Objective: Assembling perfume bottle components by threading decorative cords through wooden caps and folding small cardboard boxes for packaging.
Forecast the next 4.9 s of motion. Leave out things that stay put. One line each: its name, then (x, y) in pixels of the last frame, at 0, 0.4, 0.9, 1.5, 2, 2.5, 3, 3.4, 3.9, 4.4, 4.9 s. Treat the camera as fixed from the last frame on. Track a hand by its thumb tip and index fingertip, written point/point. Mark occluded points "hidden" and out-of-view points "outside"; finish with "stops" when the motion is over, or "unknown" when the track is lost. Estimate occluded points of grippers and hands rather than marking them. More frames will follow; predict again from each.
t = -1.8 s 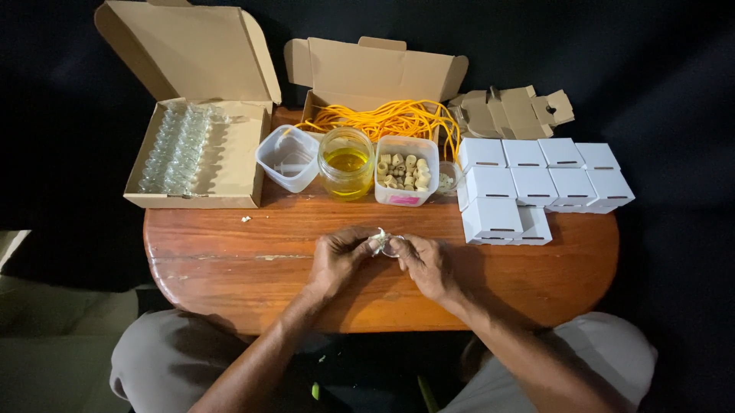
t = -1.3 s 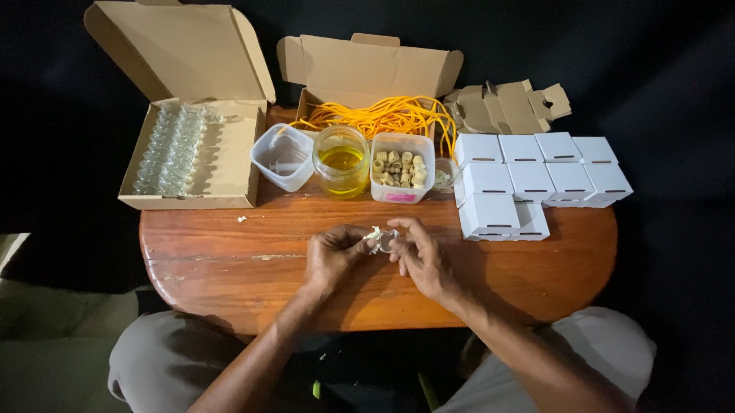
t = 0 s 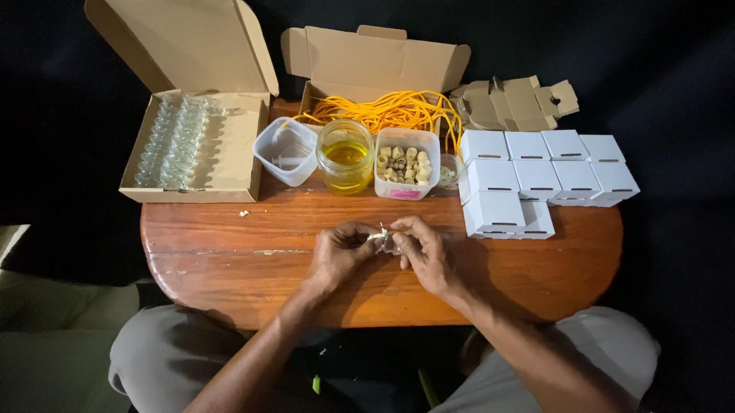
right hand: (397, 234)/(393, 225) (386, 250)/(389, 224) (383, 246)/(388, 231) (385, 248)/(387, 220) (384, 247)/(390, 232) (384, 240)/(386, 229) (385, 254)/(389, 223) (390, 242)/(390, 241) (389, 242)/(385, 230) (382, 252)/(384, 227) (387, 239)/(387, 242)

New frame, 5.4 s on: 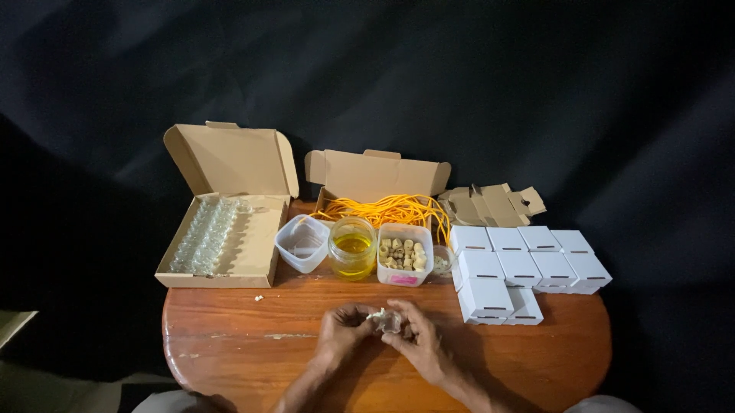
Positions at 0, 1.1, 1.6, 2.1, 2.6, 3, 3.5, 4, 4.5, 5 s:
right hand: (386, 333)/(386, 307) (395, 318)/(390, 312) (390, 323)/(391, 330) (392, 320)/(390, 324) (387, 330)/(389, 303) (393, 320)/(391, 317) (390, 324)/(389, 312) (385, 333)/(391, 306) (394, 320)/(395, 334) (397, 319)/(393, 312)

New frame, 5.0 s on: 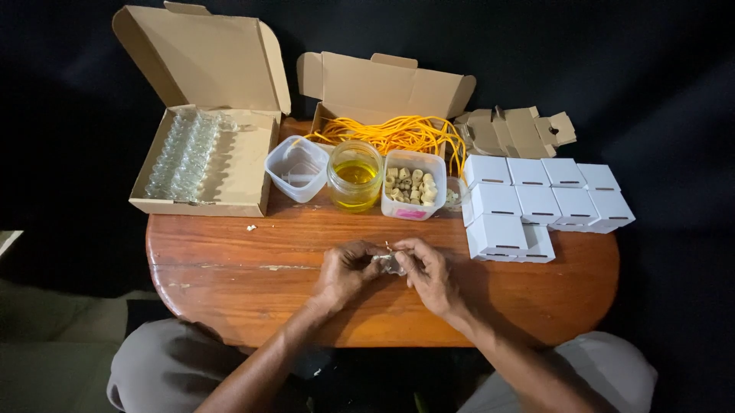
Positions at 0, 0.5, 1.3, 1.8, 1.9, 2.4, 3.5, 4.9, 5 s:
left hand: (390, 256)/(391, 251) (385, 252)/(383, 247) (387, 255)/(387, 249) (383, 251)/(382, 246) (384, 251)/(384, 245) (382, 251)/(383, 246) (386, 253)/(387, 247) (378, 249)/(378, 244) (380, 249)/(379, 245)
right hand: (400, 255)/(395, 247) (391, 266)/(393, 242) (395, 258)/(392, 245) (389, 270)/(395, 243) (390, 268)/(395, 244) (391, 256)/(393, 258) (399, 259)/(396, 250) (385, 271)/(395, 241) (388, 270)/(395, 242)

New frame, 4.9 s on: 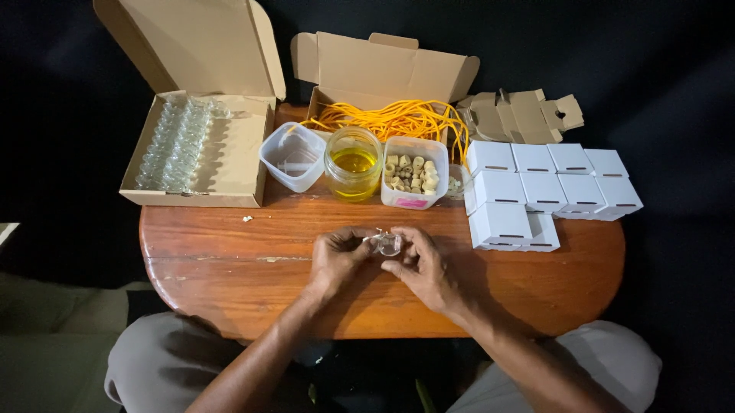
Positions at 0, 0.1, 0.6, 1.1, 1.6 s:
right hand: (385, 262)/(395, 231) (388, 261)/(395, 232) (394, 247)/(394, 252) (397, 246)/(392, 237) (387, 261)/(390, 236)

